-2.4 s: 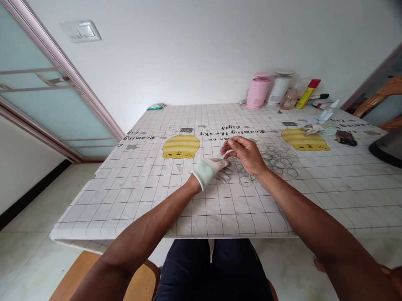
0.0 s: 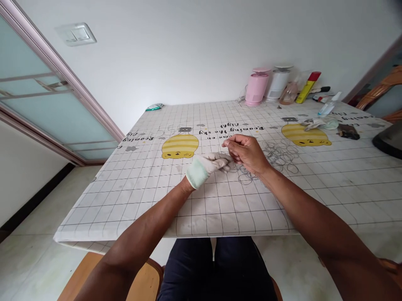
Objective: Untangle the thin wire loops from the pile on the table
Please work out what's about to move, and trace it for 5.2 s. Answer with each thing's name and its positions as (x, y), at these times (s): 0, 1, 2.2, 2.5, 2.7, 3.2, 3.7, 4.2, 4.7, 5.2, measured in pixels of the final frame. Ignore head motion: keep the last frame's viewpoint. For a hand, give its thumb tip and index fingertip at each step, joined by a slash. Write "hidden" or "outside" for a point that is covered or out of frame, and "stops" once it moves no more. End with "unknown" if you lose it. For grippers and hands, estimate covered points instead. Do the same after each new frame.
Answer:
thin wire loop: (225, 152) (227, 149) (216, 157) (212, 162) (211, 162) (218, 151) (213, 157) (215, 155) (228, 145) (224, 145)
left hand: (230, 160)/(230, 161) (223, 154)/(223, 157) (208, 145)/(208, 135) (207, 147)/(212, 144) (207, 147)/(211, 141) (214, 148)/(216, 154) (209, 141)/(211, 145) (206, 139)/(210, 143) (207, 139)/(211, 146) (215, 148)/(215, 155)
right hand: (225, 143)/(226, 148) (235, 133)/(227, 144) (219, 155)/(223, 165) (214, 160)/(219, 170) (212, 159)/(215, 168) (223, 147)/(222, 153) (217, 156)/(214, 160) (219, 153)/(216, 155) (230, 138)/(230, 143) (226, 141)/(225, 144)

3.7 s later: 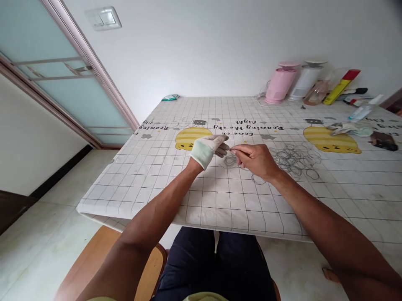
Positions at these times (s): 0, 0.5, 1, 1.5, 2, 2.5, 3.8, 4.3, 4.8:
thin wire loop: (229, 152) (232, 150) (246, 141) (242, 141) (246, 138) (202, 126) (203, 123) hidden hidden
left hand: (227, 135)/(228, 139) (225, 132)/(228, 137) (226, 132)/(227, 141) (232, 143)/(231, 151) (240, 160)/(238, 166) (264, 193)/(249, 194) (254, 192)/(257, 191) (261, 187)/(250, 192) (219, 137)/(222, 147)
right hand: (234, 151)/(229, 156) (238, 149)/(233, 150) (250, 135)/(248, 140) (246, 137)/(243, 140) (249, 132)/(247, 136) (203, 121)/(204, 123) (202, 122)/(206, 119) (223, 116)/(226, 118) (251, 140)/(251, 142)

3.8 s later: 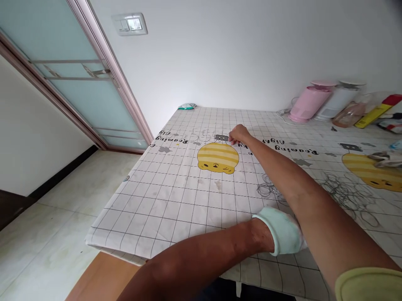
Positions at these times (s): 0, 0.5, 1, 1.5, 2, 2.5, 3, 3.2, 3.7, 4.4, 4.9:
thin wire loop: hidden hidden hidden hidden (301, 177) (306, 170) (290, 174) (286, 175) (284, 176) (273, 174) (295, 169)
tangled pile of wire loops: (317, 196) (317, 196) (317, 196) (317, 196) (316, 200) (322, 201) (336, 206) (339, 205) (346, 209) stops
left hand: (304, 239)/(304, 235) (316, 235)/(296, 236) (259, 164)/(261, 175) (258, 168)/(260, 179) (261, 170)/(262, 182) (264, 174)/(263, 182) (269, 177)/(267, 175) (268, 179)/(268, 185) unknown
right hand: (225, 138)/(230, 135) (253, 134)/(257, 137) (289, 167)/(289, 169) (286, 178)/(284, 180) (305, 175)/(304, 176) (312, 169)/(311, 168) (296, 171)/(295, 170) (289, 172)/(290, 173) (291, 171)/(290, 172) (285, 179)/(280, 176) (305, 161)/(302, 168)

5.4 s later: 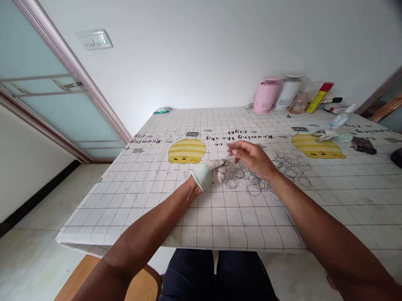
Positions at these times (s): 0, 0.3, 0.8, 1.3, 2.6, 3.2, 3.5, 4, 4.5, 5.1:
thin wire loop: (227, 156) (226, 160) (226, 158) (219, 161) (223, 159) (225, 159) stops
left hand: (226, 159)/(226, 163) (226, 162)/(225, 167) (223, 155)/(224, 158) (220, 152)/(223, 152) (222, 161)/(225, 165) (224, 162)/(226, 171) (222, 160)/(226, 162) (226, 160)/(231, 161) (227, 159)/(232, 163) (230, 160)/(232, 167)
right hand: (234, 150)/(228, 147) (237, 147)/(225, 149) (233, 150)/(227, 157) (221, 168)/(223, 173) (227, 158)/(224, 162) (227, 159)/(223, 158) (232, 162)/(227, 145) (231, 157)/(226, 158) (229, 152)/(226, 154) (227, 157)/(224, 155)

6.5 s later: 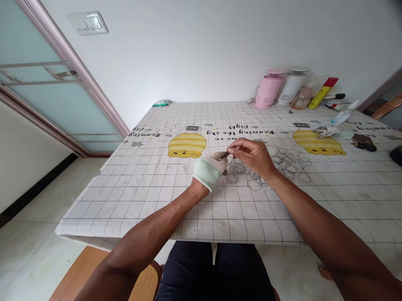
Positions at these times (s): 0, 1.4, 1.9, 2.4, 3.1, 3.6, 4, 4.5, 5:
left hand: (225, 158)/(233, 155) (217, 156)/(219, 164) (218, 157)/(220, 165) (221, 159)/(225, 167) (223, 159)/(226, 165) (223, 154)/(229, 162) (227, 151)/(219, 138) (231, 159)/(234, 164) (220, 159)/(223, 167)
right hand: (229, 151)/(228, 151) (247, 143)/(235, 133) (231, 151)/(224, 152) (230, 153)/(228, 159) (228, 162)/(222, 143) (227, 152)/(221, 149) (236, 141)/(229, 143) (234, 144)/(230, 144) (231, 144)/(227, 145)

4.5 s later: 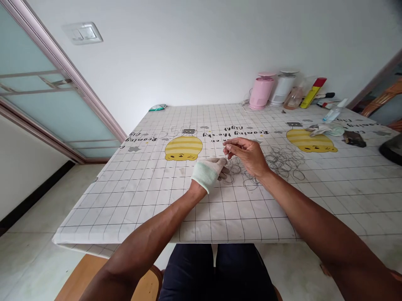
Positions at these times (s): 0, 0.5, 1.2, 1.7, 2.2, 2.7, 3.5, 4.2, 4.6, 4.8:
thin wire loop: (225, 154) (219, 154) (217, 154) (217, 159) (227, 150) (227, 149) (234, 143) (230, 148) (224, 146) (216, 142)
left hand: (226, 161)/(229, 165) (215, 161)/(219, 168) (207, 152)/(212, 158) (204, 146)/(208, 153) (223, 154)/(225, 159) (223, 158)/(225, 158) (220, 156)/(220, 153) (211, 143)/(214, 152) (199, 149)/(203, 157) (204, 153)/(205, 162)
right hand: (228, 145)/(224, 146) (225, 146)/(222, 147) (221, 152)/(224, 155) (220, 158)/(221, 160) (232, 146)/(229, 148) (230, 143)/(228, 148) (242, 132)/(233, 143) (231, 142)/(232, 153) (223, 138)/(227, 147) (213, 134)/(219, 142)

